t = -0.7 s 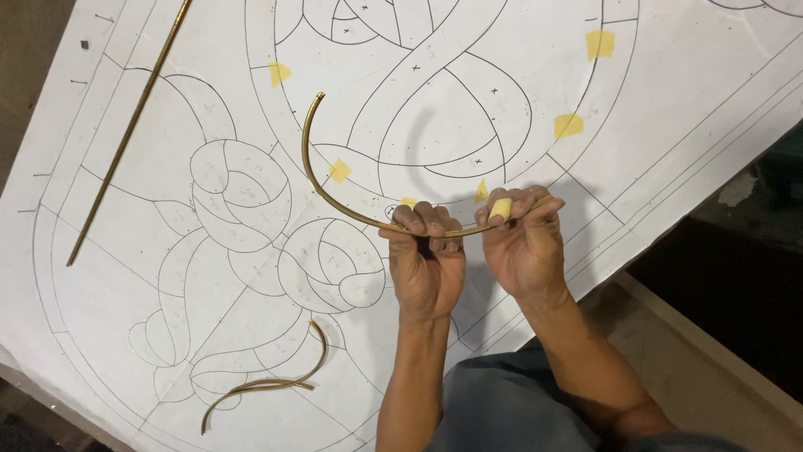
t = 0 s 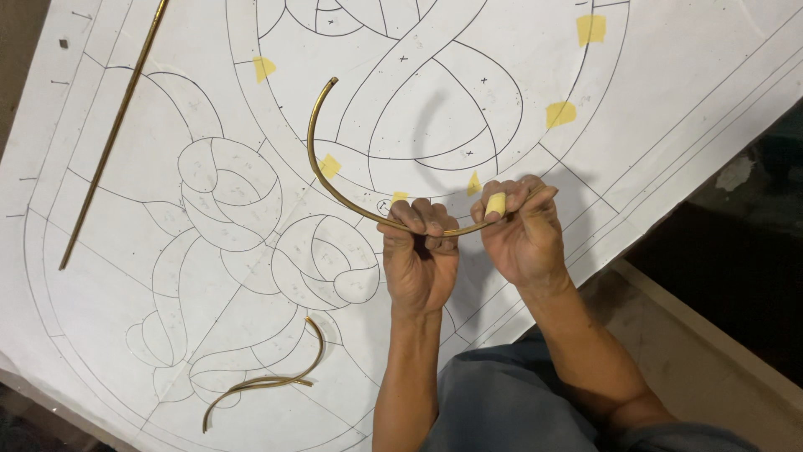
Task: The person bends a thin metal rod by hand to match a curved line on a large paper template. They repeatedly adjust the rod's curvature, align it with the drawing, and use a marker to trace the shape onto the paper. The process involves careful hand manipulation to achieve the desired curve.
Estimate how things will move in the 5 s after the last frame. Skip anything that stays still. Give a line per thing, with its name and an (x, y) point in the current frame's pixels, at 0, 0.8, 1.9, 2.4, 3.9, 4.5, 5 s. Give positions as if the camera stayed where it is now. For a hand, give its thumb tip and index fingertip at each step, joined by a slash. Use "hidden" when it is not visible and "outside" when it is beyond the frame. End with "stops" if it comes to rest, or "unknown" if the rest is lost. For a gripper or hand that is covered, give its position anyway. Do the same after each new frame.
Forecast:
curved brass rod: (373, 217) (376, 209) (380, 207) (385, 175) (394, 144) stops
left hand: (381, 223)/(416, 231) (383, 216)/(416, 227) (386, 214)/(419, 229) (382, 176)/(409, 185) (402, 143)/(400, 152) stops
right hand: (551, 189)/(518, 209) (551, 199)/(518, 218) (549, 210)/(522, 229) (523, 185)/(494, 191) (494, 153)/(499, 156) (493, 157)/(495, 150) (493, 149)/(497, 153)

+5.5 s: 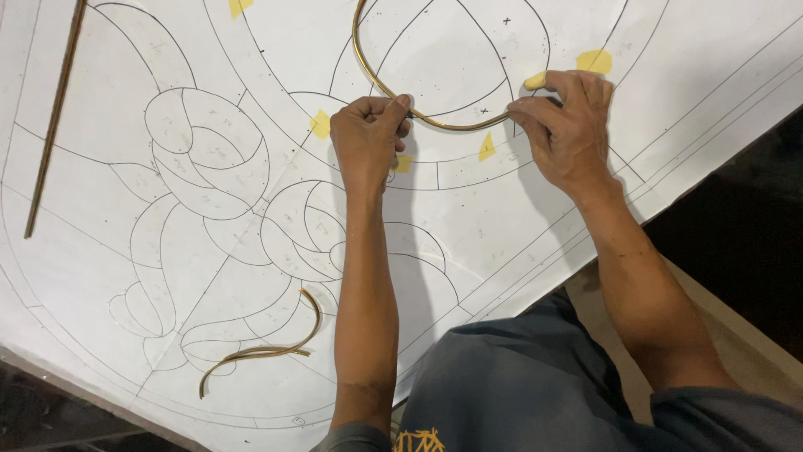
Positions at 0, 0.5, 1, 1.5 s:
right hand: (513, 107)/(513, 106) (511, 109)/(511, 109) (507, 109)/(509, 110) (497, 116)/(498, 125)

